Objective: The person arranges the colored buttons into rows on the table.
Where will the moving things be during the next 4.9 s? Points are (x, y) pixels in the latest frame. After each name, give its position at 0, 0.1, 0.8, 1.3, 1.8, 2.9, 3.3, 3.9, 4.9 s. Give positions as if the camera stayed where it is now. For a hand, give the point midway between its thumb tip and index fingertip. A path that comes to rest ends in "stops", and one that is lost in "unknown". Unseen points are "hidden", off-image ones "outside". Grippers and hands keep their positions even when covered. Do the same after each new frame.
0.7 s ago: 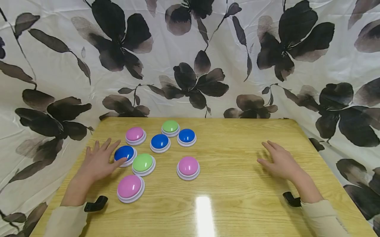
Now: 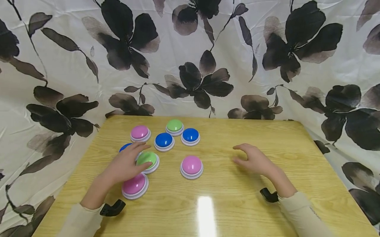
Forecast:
pink button with white base: (191, 167) (191, 167) (191, 167) (191, 167) (191, 167) (195, 164) (205, 157) (215, 147) (215, 147)
left hand: (147, 155) (149, 154) (168, 161) (177, 163) (180, 165) (186, 164) (195, 157) (206, 147) (206, 146)
right hand: (227, 154) (223, 154) (203, 162) (198, 164) (194, 165) (195, 163) (204, 157) (214, 147) (214, 147)

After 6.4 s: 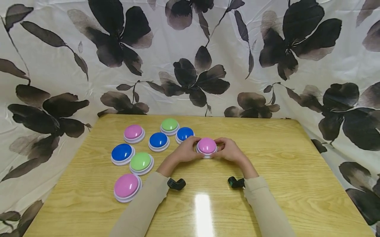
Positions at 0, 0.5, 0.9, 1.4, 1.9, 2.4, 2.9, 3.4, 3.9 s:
left hand: (198, 146) (198, 146) (189, 138) (173, 134) (173, 133) (175, 133) (176, 134) stops
right hand: (206, 148) (205, 148) (207, 140) (197, 133) (185, 130) (184, 129) (184, 134) stops

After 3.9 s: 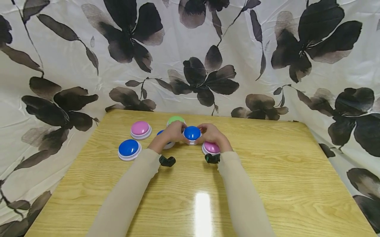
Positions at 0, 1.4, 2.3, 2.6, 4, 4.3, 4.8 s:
blue button with white base: (192, 134) (202, 129) (219, 134) (225, 136) (235, 142) stops
left hand: (184, 135) (193, 128) (211, 134) (215, 135) (225, 141) stops
right hand: (190, 134) (200, 129) (218, 134) (223, 136) (232, 142) stops

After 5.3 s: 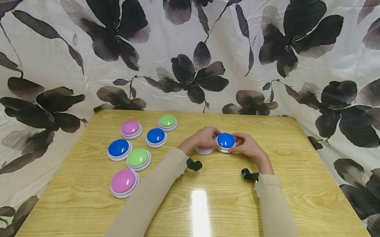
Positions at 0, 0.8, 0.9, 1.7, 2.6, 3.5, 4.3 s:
left hand: (216, 140) (216, 141) (216, 141) (216, 142) (200, 127) (162, 146) (129, 165)
right hand: (223, 143) (224, 144) (224, 144) (224, 145) (225, 126) (201, 143) (201, 160)

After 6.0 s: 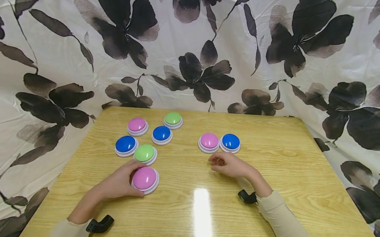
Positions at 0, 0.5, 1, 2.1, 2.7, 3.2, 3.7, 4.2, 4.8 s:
pink button with white base: (145, 180) (163, 176) (181, 168) (191, 161) (191, 160) (192, 160) (196, 155) (215, 140) (246, 125)
left hand: (143, 179) (160, 176) (176, 168) (184, 161) (184, 161) (185, 161) (188, 153) (206, 140) (236, 126)
right hand: (204, 164) (206, 164) (203, 165) (193, 160) (188, 162) (188, 162) (192, 154) (211, 140) (240, 127)

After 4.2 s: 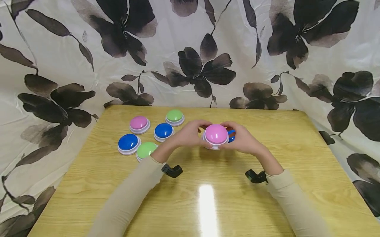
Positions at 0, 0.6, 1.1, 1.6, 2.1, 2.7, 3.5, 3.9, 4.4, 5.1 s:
pink button with white base: (216, 136) (247, 120) (257, 122) (256, 127) (256, 132) (255, 135) (255, 137) stops
left hand: (208, 136) (238, 121) (248, 123) (247, 128) (246, 131) (246, 134) (245, 136) (245, 137) (245, 137) (244, 133)
right hand: (212, 136) (242, 122) (251, 124) (250, 128) (250, 132) (248, 135) stops

